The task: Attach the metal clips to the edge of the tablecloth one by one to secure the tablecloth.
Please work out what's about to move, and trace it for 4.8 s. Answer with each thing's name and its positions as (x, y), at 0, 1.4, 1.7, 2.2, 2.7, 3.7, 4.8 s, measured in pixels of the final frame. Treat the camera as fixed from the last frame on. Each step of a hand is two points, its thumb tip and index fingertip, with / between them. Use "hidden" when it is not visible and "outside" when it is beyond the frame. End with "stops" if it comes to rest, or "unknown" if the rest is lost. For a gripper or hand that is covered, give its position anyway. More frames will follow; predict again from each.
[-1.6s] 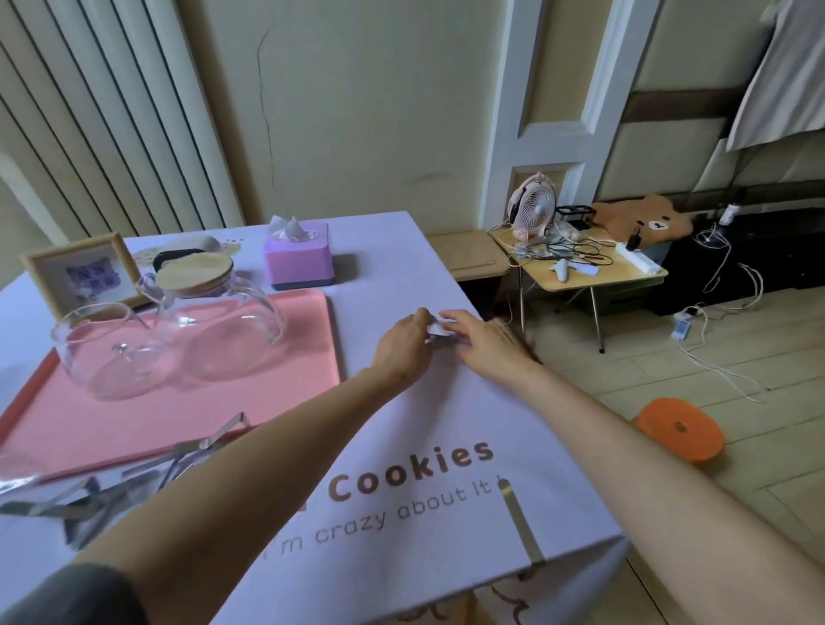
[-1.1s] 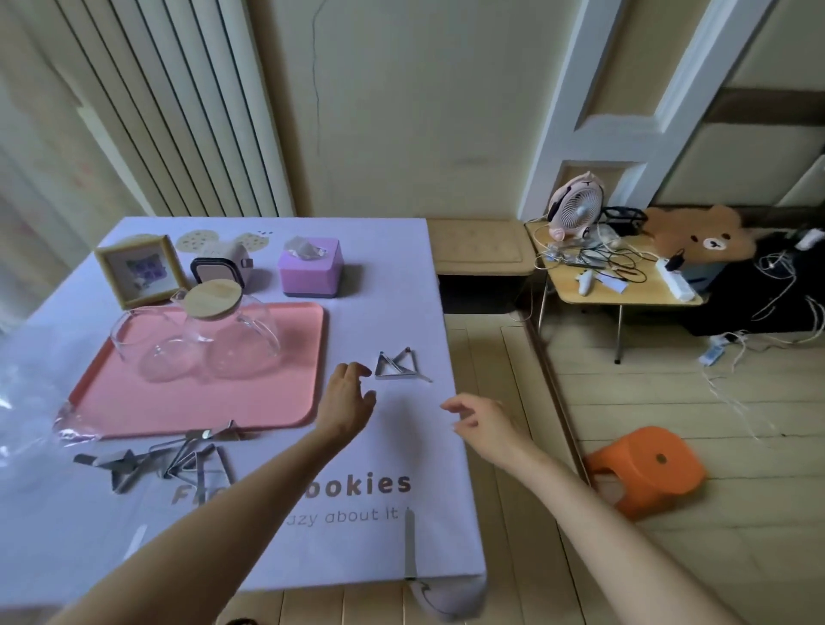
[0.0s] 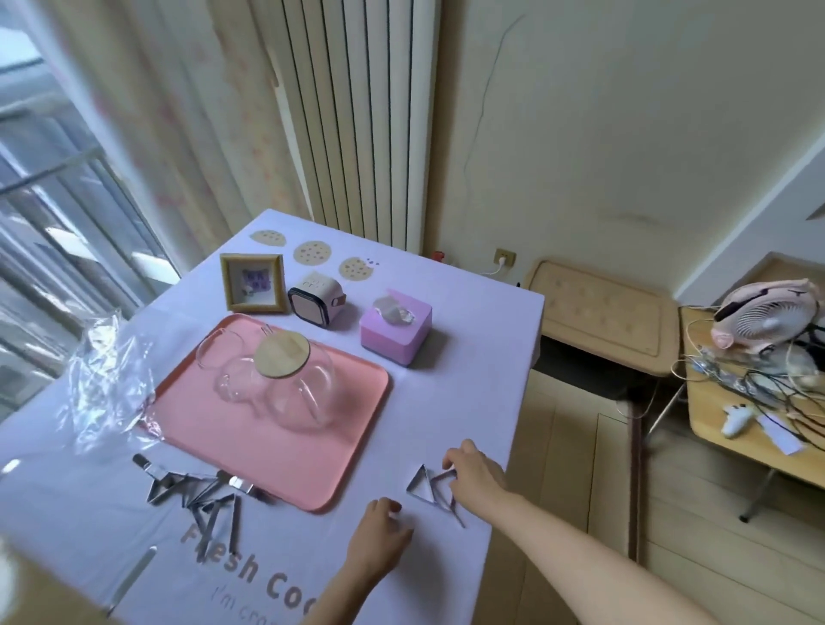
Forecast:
metal tablecloth clip: (445, 491) (452, 585) outside outside outside outside outside
left hand: (409, 529)/(400, 509) outside outside outside outside outside outside
right hand: (462, 479)/(448, 471) (479, 600)/(448, 587) outside outside outside outside outside

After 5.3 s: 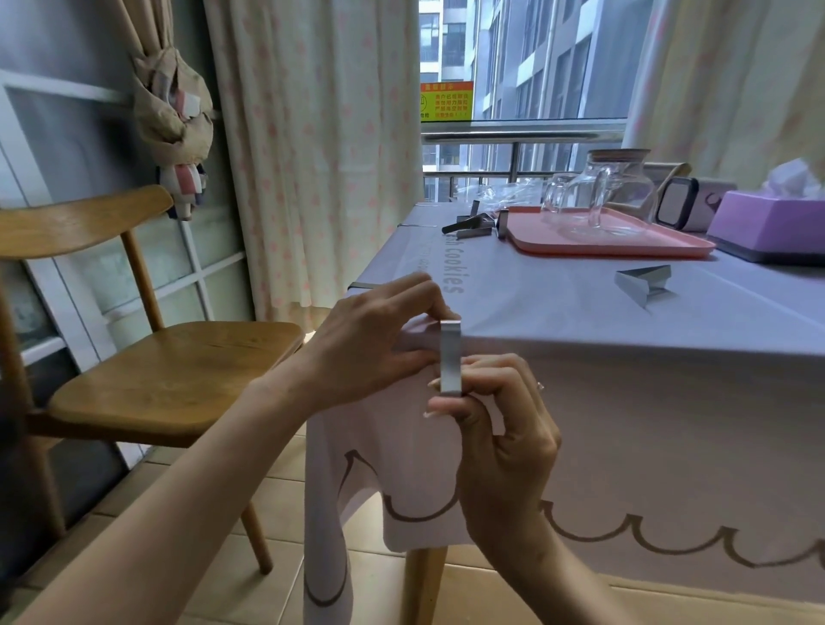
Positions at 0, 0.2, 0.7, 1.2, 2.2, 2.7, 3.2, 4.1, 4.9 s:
metal tablecloth clip: (450, 356) (448, 376) (449, 361) (445, 346) (439, 342) (438, 336) (438, 332) (443, 333) (450, 340)
left hand: (450, 353)/(447, 319) (452, 350)/(451, 328) (444, 357)/(443, 322) (454, 361)/(452, 327) (449, 365)/(435, 322) (446, 355)/(431, 320) (442, 340)/(423, 320) (441, 342)/(432, 305) (639, 323)/(618, 306)
right hand: (445, 381)/(452, 382) (439, 410)/(449, 410) (450, 385)/(454, 389) (448, 375)/(445, 379) (422, 369)/(466, 300) (435, 355)/(441, 315) (441, 342)/(441, 306) (446, 344)/(464, 315) (684, 272)/(631, 246)

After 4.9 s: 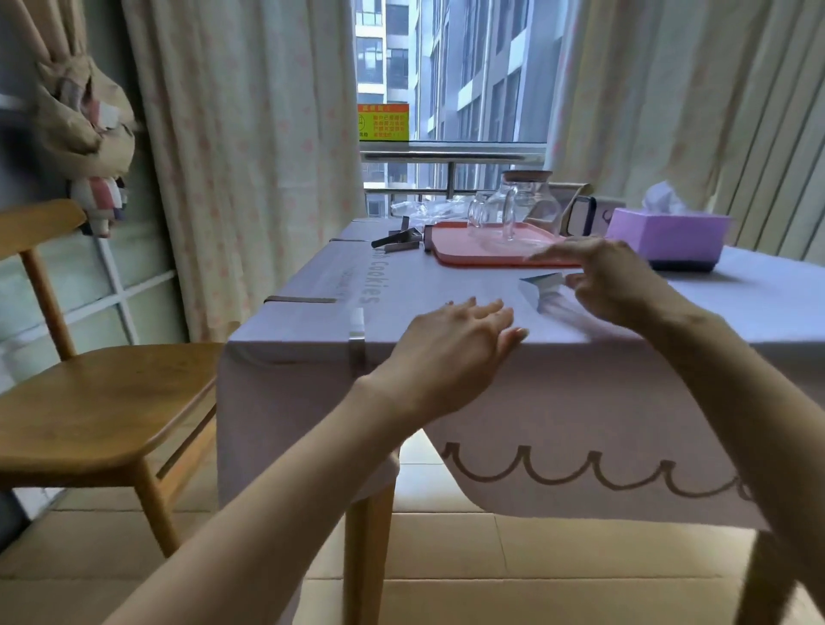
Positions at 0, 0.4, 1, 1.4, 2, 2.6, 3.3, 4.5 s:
metal tablecloth clip: (541, 289) (568, 289) (676, 279) (699, 299) (768, 341) (747, 333) (769, 371) (690, 353)
left hand: (524, 324)/(513, 310) (564, 344)/(551, 307) (663, 355)/(645, 301) (630, 344)/(650, 307) (638, 352)/(680, 306) (634, 360)/(667, 319) (630, 353)/(681, 314) (628, 343)/(670, 304)
right hand: (569, 278)/(526, 256) (569, 291)/(574, 282) (689, 286)/(721, 259) (698, 310)/(704, 298) (760, 388)/(716, 350) (763, 348)/(717, 346) (777, 398)/(746, 397) (675, 384)/(731, 351)

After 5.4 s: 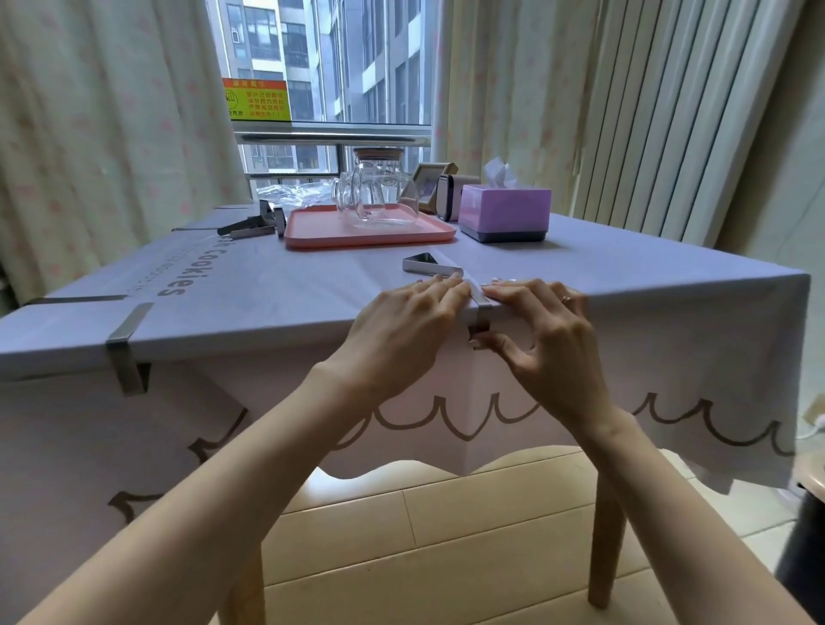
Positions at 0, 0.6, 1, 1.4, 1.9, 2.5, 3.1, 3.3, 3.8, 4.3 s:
metal tablecloth clip: (481, 309) (485, 312) (487, 311) (484, 312) (478, 300) (474, 292) stops
metal tablecloth clip: (428, 265) (428, 265) (428, 265) (428, 265) (428, 265) (428, 265) (428, 265) (424, 264) (458, 286) (644, 243)
left hand: (441, 308)/(477, 264) (467, 311)/(460, 269) (488, 345)/(445, 293) (491, 339)/(443, 300) (485, 327)/(436, 307) (474, 393)/(441, 313) (442, 306)/(451, 283) (407, 256)/(419, 248) (439, 277)/(441, 273) (680, 228)/(680, 239)
right hand: (473, 332)/(487, 293) (490, 314)/(490, 291) (504, 314)/(487, 292) (485, 311)/(486, 291) (482, 311)/(487, 298) (501, 340)/(481, 300) (511, 386)/(493, 332) (507, 389)/(491, 344) (550, 276)/(524, 278) (666, 233)/(647, 233)

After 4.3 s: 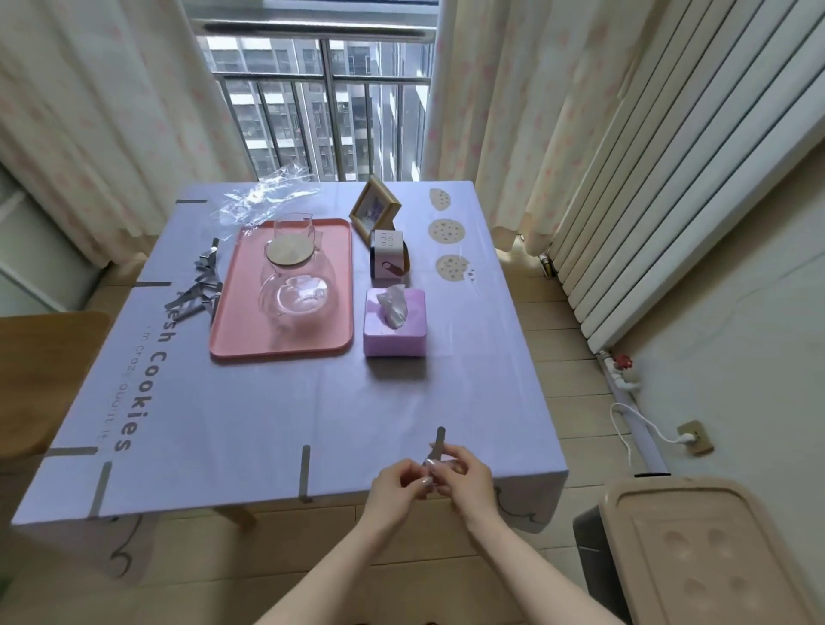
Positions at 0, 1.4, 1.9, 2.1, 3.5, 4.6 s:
metal tablecloth clip: (437, 448) (509, 406) (499, 400) (512, 409) (530, 473) (520, 493)
left hand: (432, 480)/(429, 487) (541, 471)/(538, 447) (536, 501)/(555, 488) (502, 452)/(499, 423) (514, 467)/(524, 450) (507, 467)/(524, 440)
right hand: (432, 470)/(430, 455) (519, 429)/(512, 412) (514, 421)/(498, 404) (525, 430)/(513, 419) (529, 490)/(534, 496) (529, 521)/(524, 522)

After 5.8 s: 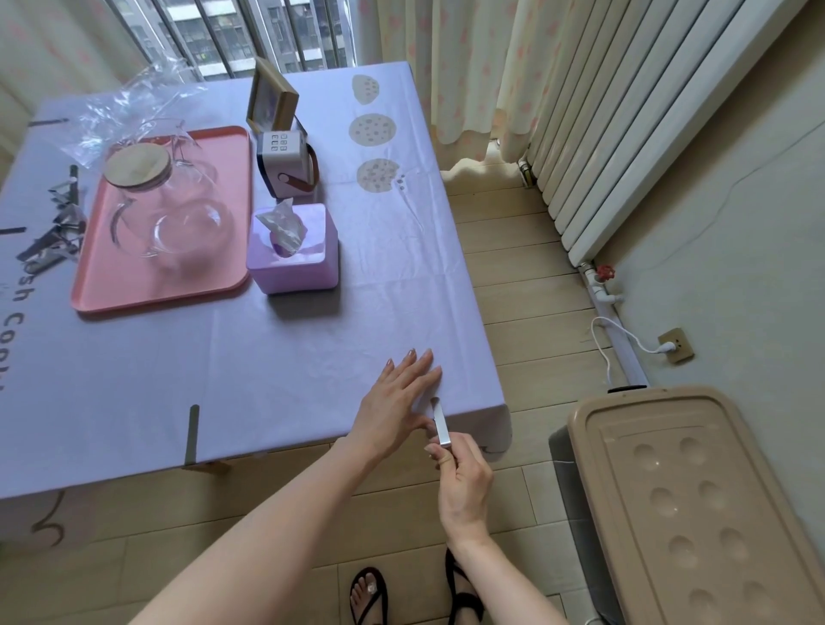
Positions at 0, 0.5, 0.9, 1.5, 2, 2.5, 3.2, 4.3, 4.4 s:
metal tablecloth clip: (441, 424) (440, 423) (442, 431) (437, 414) (436, 411) (435, 408) (442, 420) (436, 405) (436, 405)
left hand: (435, 419)/(436, 361) (436, 420)/(437, 362) (430, 417)/(437, 367) (423, 410)/(432, 360) (420, 411)/(426, 359) (430, 414)/(426, 362) (448, 438)/(440, 388) (424, 428)/(428, 382) (423, 429)/(426, 383)
right hand: (429, 440)/(432, 453) (433, 441)/(440, 462) (437, 453)/(437, 465) (438, 442)/(436, 448) (438, 441)/(433, 448) (426, 440)/(426, 439) (444, 445)/(435, 417) (434, 428)/(438, 411) (435, 431)/(438, 411)

